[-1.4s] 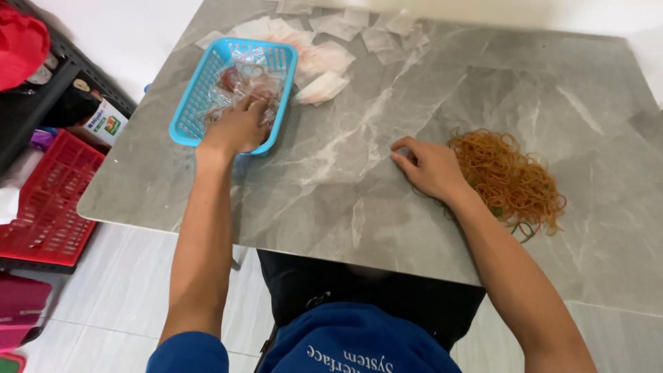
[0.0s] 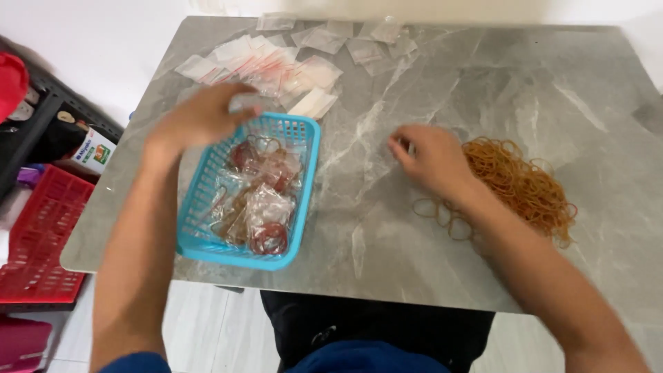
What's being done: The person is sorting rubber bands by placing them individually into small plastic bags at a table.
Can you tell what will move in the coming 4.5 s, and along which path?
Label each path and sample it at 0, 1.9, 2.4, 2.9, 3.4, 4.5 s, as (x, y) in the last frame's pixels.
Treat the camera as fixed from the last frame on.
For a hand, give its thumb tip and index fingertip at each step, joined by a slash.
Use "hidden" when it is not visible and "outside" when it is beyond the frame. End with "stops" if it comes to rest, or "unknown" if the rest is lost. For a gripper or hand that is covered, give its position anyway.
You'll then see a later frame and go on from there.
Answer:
pile of empty small plastic bags: (285, 64) hidden (325, 129) (344, 144) (349, 160) (346, 149)

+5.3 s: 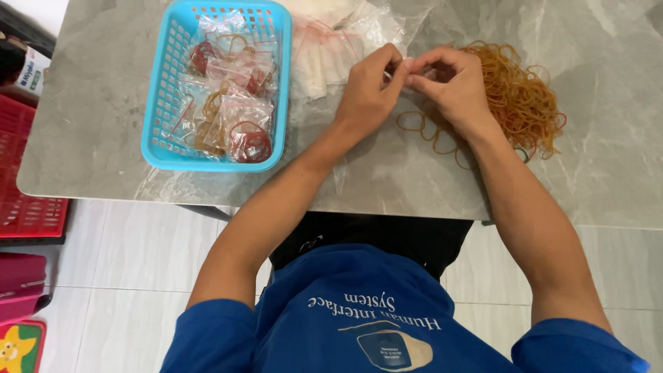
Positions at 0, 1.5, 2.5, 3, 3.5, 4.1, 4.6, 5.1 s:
small clear zip bag: (406, 68) (424, 64) (415, 63) (415, 70) (419, 74) (419, 77) (414, 65) (416, 65)
red rubber band: hidden hidden hidden (471, 68) (441, 57) hidden hidden hidden
left hand: (411, 60)/(398, 80) (425, 93)/(432, 37) (423, 78)/(420, 49) (425, 83)/(422, 55) (429, 90)/(424, 60) (421, 86)/(425, 65) (423, 78)/(420, 52) (424, 80)/(422, 57)
right hand: (404, 73)/(412, 71) (436, 54)/(444, 55) (463, 117)/(475, 118) (466, 81)/(477, 83) (439, 72)/(440, 70) (410, 90)/(435, 111) (487, 51)/(494, 68) (475, 115)/(490, 120)

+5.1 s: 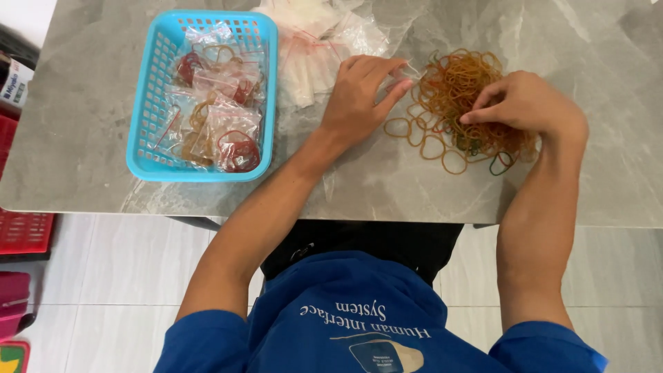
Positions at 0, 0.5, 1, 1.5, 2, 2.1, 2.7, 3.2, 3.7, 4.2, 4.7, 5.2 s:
small clear zip bag: (402, 74) (403, 76) (406, 81) (401, 81) (404, 90) (404, 88) (400, 79) (399, 82) (396, 79) (397, 82) (403, 88) (404, 95)
red rubber band: hidden (473, 91) (424, 74) hidden hidden hidden hidden hidden hidden hidden hidden hidden
red rubber band: hidden hidden hidden hidden hidden hidden hidden hidden hidden (495, 108) (411, 79) hidden
left hand: (410, 87)/(407, 65) (410, 87)/(407, 67) (414, 96)/(410, 71) (411, 94)/(408, 71) (405, 103)/(412, 77) (406, 103)/(412, 76) (404, 90)/(406, 63) (404, 95)/(404, 68) (394, 89)/(401, 66) (396, 91)/(403, 67) (407, 104)/(411, 75) (405, 104)/(412, 80)
right hand: (461, 121)/(476, 125) (469, 93)/(479, 94) (420, 80)/(428, 68) (407, 85)/(404, 82) (392, 103)/(395, 107) (398, 98)/(399, 99) (419, 79)/(402, 81) (462, 50)/(449, 62) (493, 121)/(513, 124) (495, 111)/(495, 109) (417, 93)/(413, 84) (385, 113)/(396, 114)

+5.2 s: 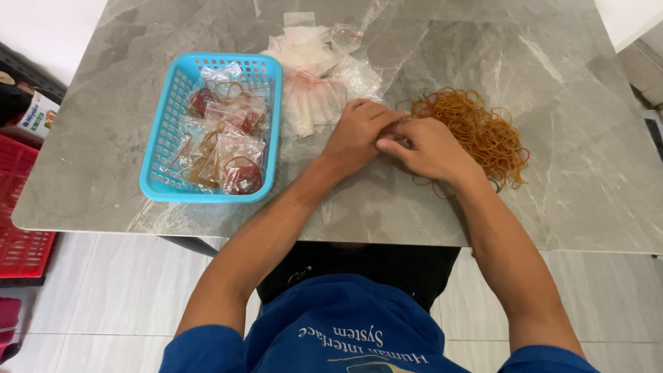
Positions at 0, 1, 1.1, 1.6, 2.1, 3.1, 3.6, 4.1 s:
small clear zip bag: (396, 126) (392, 111) stops
red rubber band: hidden hidden hidden (429, 100) (431, 84) hidden hidden hidden
left hand: (397, 134)/(403, 113) (393, 119)/(394, 103) (396, 118)/(394, 106) (399, 119)/(396, 106) stops
right hand: (379, 141)/(389, 143) (469, 88)/(472, 86) (483, 89)/(485, 89) (431, 99)/(434, 102) (426, 92)/(427, 90) (401, 117)/(402, 124) (402, 114)/(396, 125) (412, 111)/(389, 117)

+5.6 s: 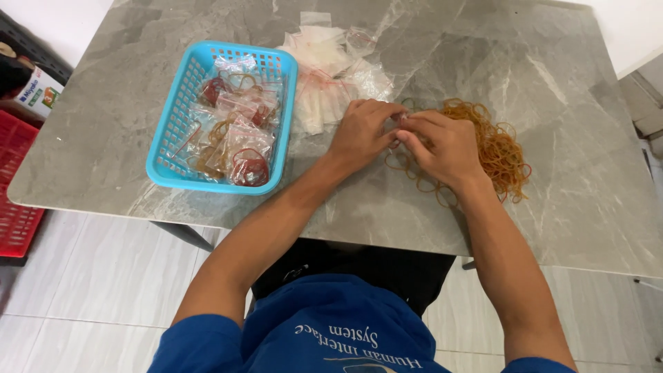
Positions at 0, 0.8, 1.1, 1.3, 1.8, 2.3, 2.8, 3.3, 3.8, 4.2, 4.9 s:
small clear zip bag: (397, 122) (397, 126) (401, 121) (400, 121) (404, 124) (407, 126) (411, 120) (401, 107) (404, 113) (401, 113) (398, 112)
red rubber band: hidden hidden hidden hidden hidden hidden hidden hidden hidden (423, 105) (410, 119)
left hand: (406, 134)/(406, 112) (403, 139)/(408, 117) (406, 134)/(408, 113) (407, 130)/(406, 109) (410, 136)/(412, 115) (419, 153)/(413, 118) (409, 140)/(406, 108) (405, 124)/(401, 99) (408, 126)/(403, 102) (402, 127)/(401, 103) (402, 124)/(401, 104)
right hand: (401, 129)/(399, 126) (394, 134)/(409, 150) (405, 133)/(407, 125) (412, 124)/(409, 116) (399, 135)/(406, 132) (419, 112)/(414, 110) (426, 110)/(423, 104) (440, 105)/(441, 102) (433, 120)/(439, 117) (425, 111)/(431, 104) (452, 97)/(443, 94)

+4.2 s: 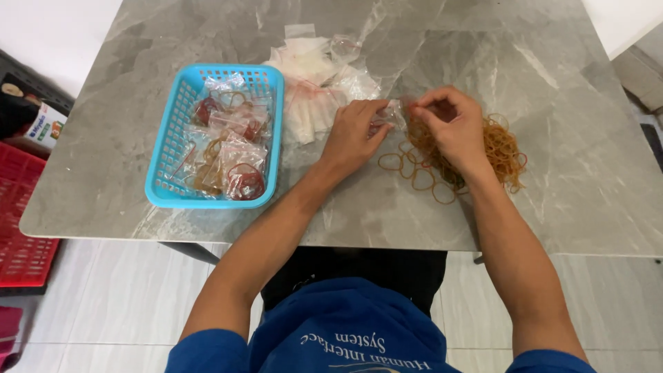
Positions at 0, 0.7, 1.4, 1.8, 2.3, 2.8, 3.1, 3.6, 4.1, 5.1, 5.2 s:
small clear zip bag: (390, 115) (386, 114) (386, 109) (382, 110) (388, 115) (390, 120) (387, 112) (389, 115) (403, 124) (393, 132) (393, 132)
red rubber band: (409, 105) (398, 120) (400, 114) (418, 88) hidden hidden hidden hidden hidden hidden hidden
right hand: (412, 111)/(417, 104) (437, 94)/(427, 92) (399, 117)/(400, 105) (418, 103)/(416, 99) (400, 119)/(397, 114) (395, 120)/(392, 137) (411, 107)/(401, 107) (399, 113)/(400, 106) (418, 106)/(419, 94) (402, 116)/(403, 114) (402, 112)/(400, 113)

